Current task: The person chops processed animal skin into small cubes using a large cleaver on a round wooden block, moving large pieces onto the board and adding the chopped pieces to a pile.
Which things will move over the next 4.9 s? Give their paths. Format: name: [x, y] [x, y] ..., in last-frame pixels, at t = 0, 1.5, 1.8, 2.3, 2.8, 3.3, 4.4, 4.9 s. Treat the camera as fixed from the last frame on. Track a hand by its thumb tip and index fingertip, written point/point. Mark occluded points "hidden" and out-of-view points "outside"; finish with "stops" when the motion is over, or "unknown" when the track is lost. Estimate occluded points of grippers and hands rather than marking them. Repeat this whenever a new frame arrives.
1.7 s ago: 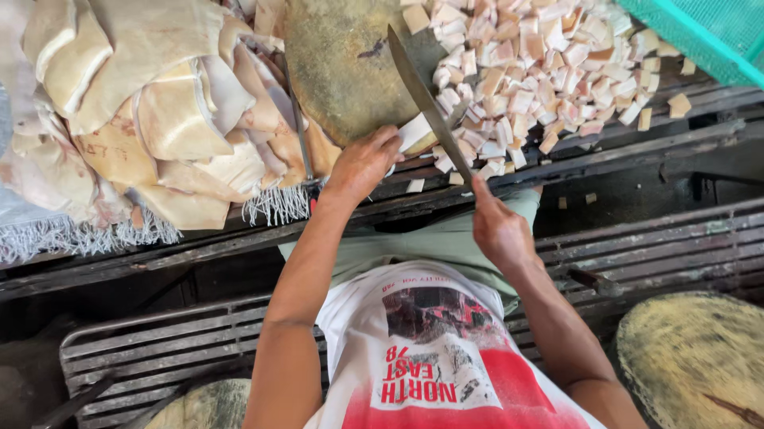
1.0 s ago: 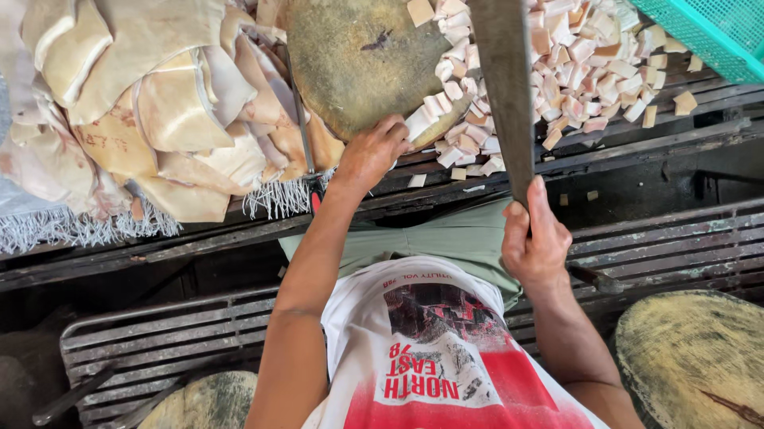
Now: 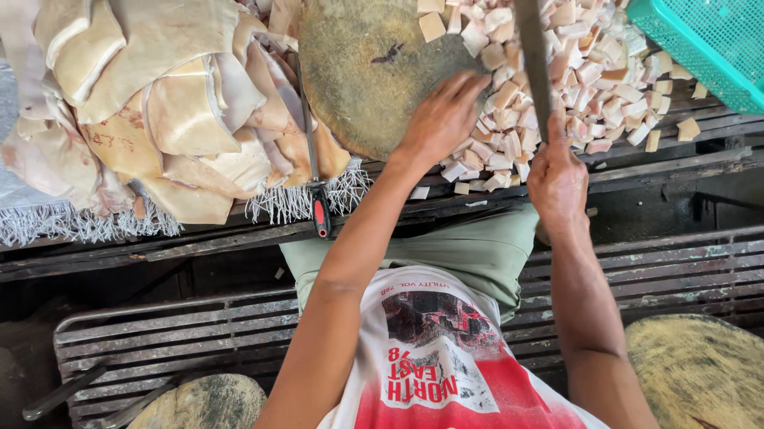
large cleaver: [536, 66] [164, 21] [235, 5] [344, 33] [400, 64] [379, 62] [541, 106] [452, 108]
long skin sheet: [81, 43] outside [7, 19] [127, 55] [221, 62] [249, 80] [320, 113] [309, 111]
left hand: [474, 107]/[486, 76] [23, 33]/outside [43, 45]/outside [227, 104]/[201, 70] [345, 95]/[331, 52] [259, 92]/[175, 78] [415, 121]/[374, 76] [407, 133]/[358, 102]
right hand: [545, 149]/[559, 116] [217, 87]/[203, 39] [279, 86]/[273, 32] [368, 109]/[373, 55] [412, 128]/[422, 91] [398, 129]/[407, 93] [534, 201]/[551, 170] [491, 200]/[493, 168]

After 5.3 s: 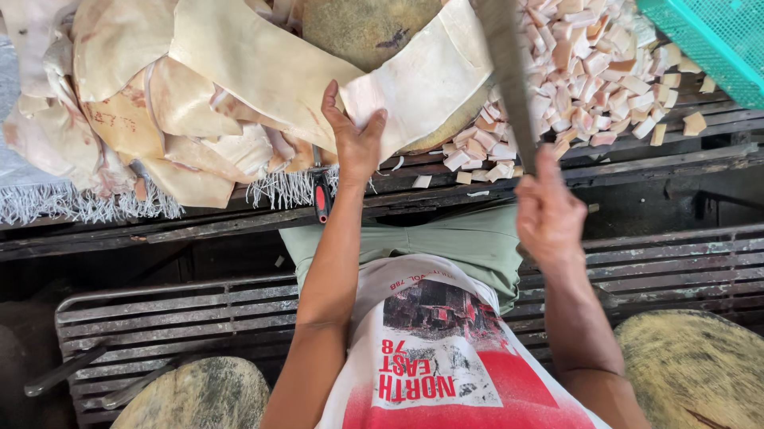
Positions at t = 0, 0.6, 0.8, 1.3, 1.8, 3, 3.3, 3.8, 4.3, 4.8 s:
large cleaver: [511, 83] [484, 88] [577, 85] [488, 90] [511, 100] [449, 76] [475, 83] [447, 90] [435, 95] [455, 88]
long skin sheet: [304, 89] [303, 82] [283, 77] [244, 47] stops
pinkish square skin piece: hidden hidden [386, 126] [333, 82] [316, 76] stops
white square skin piece: hidden hidden [443, 68] [443, 68] [463, 66] [426, 88] [426, 103] stops
left hand: [382, 115]/[335, 87] [374, 131]/[328, 102] [376, 132]/[329, 105] [322, 86]/[270, 54] [453, 87]/[418, 71] [406, 97]/[379, 63] [413, 101]/[387, 79] [403, 109]/[382, 86] [406, 109]/[391, 98] [422, 104]/[393, 77]
right hand: [535, 188]/[554, 151] [517, 196]/[528, 161] [542, 194]/[566, 166] [509, 194]/[521, 158] [513, 193]/[530, 161] [492, 181]/[488, 145] [506, 188]/[512, 150] [483, 191]/[489, 149] [478, 204]/[476, 165] [484, 188]/[489, 150]

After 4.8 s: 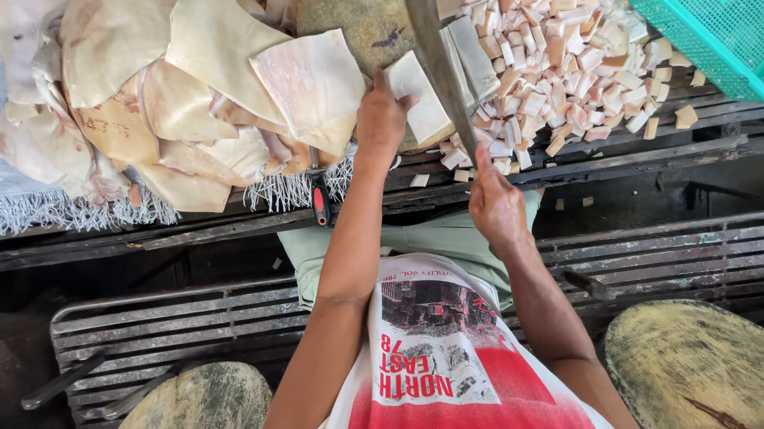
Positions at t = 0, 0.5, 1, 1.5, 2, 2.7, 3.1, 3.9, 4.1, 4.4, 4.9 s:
large cleaver: [445, 81] [616, 81] [449, 72] [536, 63] [516, 58] [484, 50] [461, 70] [511, 75] [528, 79] [460, 78] [657, 71]
pinkish square skin piece: [307, 80] [307, 80] [307, 80] [307, 80] [307, 80] [307, 80] [335, 86] [419, 75] [433, 88] [422, 97] [431, 95]
bunch of white skin strips: hidden [461, 59] [461, 59] [468, 67] [475, 80] outside outside stops
left hand: [412, 98]/[381, 71] [362, 102]/[345, 75] [422, 90]/[403, 64] [417, 97]/[486, 46] [439, 76]/[474, 55] [385, 8]/outside [338, 84]/[262, 58] [407, 60]/[396, 40] [415, 78]/[402, 67] [406, 97]/[388, 87] [406, 100]/[389, 87]
right hand: [477, 181]/[482, 142] [541, 185]/[593, 172] [480, 168]/[487, 131] [519, 161]/[543, 127] [505, 156]/[528, 124] [488, 150]/[506, 113] [473, 158]/[484, 119] [505, 172]/[524, 132] [523, 174]/[548, 133] [491, 181]/[498, 143] [552, 167]/[575, 149]

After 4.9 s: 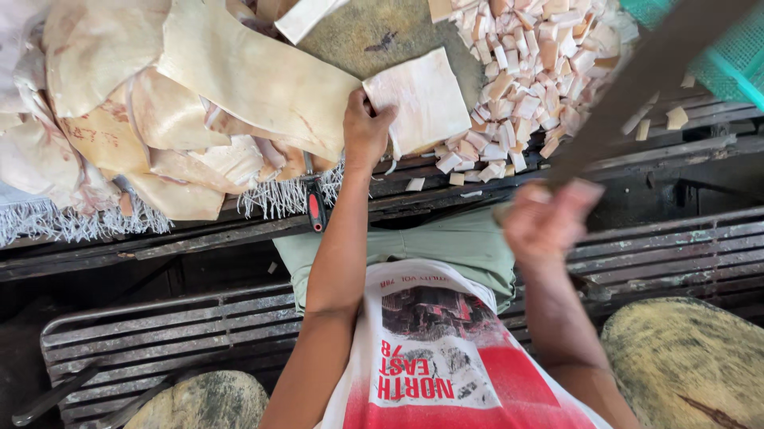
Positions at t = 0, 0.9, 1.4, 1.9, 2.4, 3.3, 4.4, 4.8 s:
large cleaver: [639, 83] [422, 93] [508, 77] [420, 99] [515, 83] [474, 51] [477, 66] [494, 80]
pinkish square skin piece: [419, 102] [409, 106] [408, 111] [409, 114] hidden hidden hidden hidden
bunch of pinkish skin strips: hidden hidden [450, 71] [450, 71] [452, 77] [417, 71] [342, 28] [342, 28]
skin strip: hidden hidden hidden hidden hidden hidden [426, 42] [436, 110]
left hand: [394, 108]/[377, 95] [385, 111]/[372, 96] [393, 111]/[374, 100] [400, 110]/[376, 68] [417, 94]/[449, 77] [409, 81]/[418, 42] [386, 65]/[416, 24] [416, 133]/[415, 104]
right hand: [538, 176]/[560, 160] [465, 193]/[470, 167] [514, 182]/[535, 140] [465, 186]/[464, 149] [502, 172]/[525, 138] [472, 148]/[491, 110] [474, 169]/[495, 127] [504, 181]/[524, 147]

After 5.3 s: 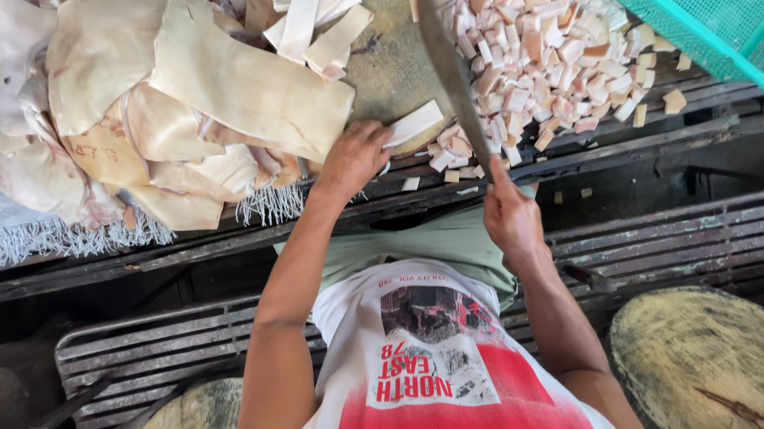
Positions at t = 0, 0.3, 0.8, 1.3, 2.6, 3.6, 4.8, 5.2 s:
large cleaver: [455, 86] [470, 90] [461, 88] [436, 89] [477, 11] [498, 67] [460, 79] [511, 91]
skin strip: hidden hidden hidden hidden [352, 27] [430, 100] [424, 103] [422, 109]
left hand: [391, 155]/[391, 134] [399, 153]/[396, 140] [408, 147]/[405, 137] [412, 144]/[409, 134] [336, 54]/[328, 24] [410, 127]/[411, 96] [423, 125]/[412, 99] [419, 129]/[406, 103]
right hand: [494, 194]/[500, 161] [490, 197]/[493, 159] [487, 196]/[489, 160] [479, 200]/[481, 164] [533, 107]/[531, 72] [512, 167]/[528, 134] [486, 189]/[498, 155] [512, 182]/[522, 164]

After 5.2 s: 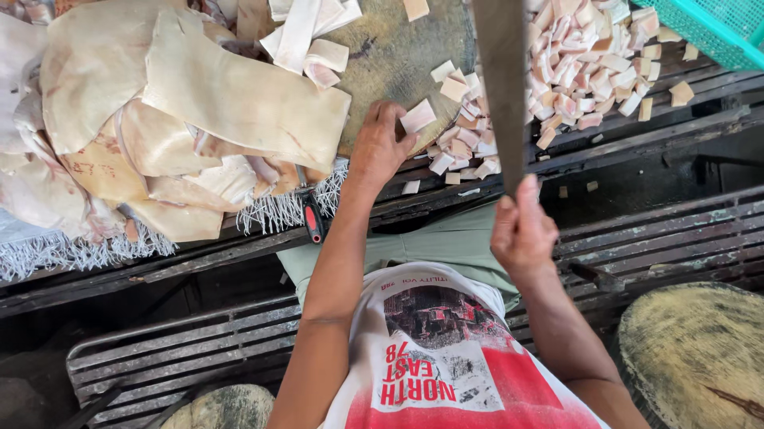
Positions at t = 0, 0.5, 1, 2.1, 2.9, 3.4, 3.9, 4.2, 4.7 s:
large cleaver: [505, 95] [425, 113] [475, 84] [490, 78] [421, 109] [414, 116] [427, 88] [520, 40] [464, 87]
skin strip: [325, 62] [325, 62] [355, 53] [411, 117] [408, 124] [402, 130] hidden hidden hidden
skin strip: [297, 33] [297, 33] [297, 33] [297, 33] [297, 33] [297, 33] [293, 9] [310, 10] [424, 117]
left hand: [415, 137]/[400, 112] [323, 83]/[300, 49] [353, 60]/[347, 49] [401, 145]/[397, 118] [388, 148]/[397, 131] [391, 142]/[395, 133] [310, 65]/[284, 30] [309, 53]/[286, 11] [402, 148]/[407, 116]
right hand: [511, 187]/[521, 168] [482, 220]/[484, 182] [499, 178]/[508, 143] [514, 185]/[526, 153] [479, 204]/[475, 170] [472, 208]/[468, 172] [487, 177]/[483, 149] [536, 126]/[543, 86] [492, 189]/[501, 154]

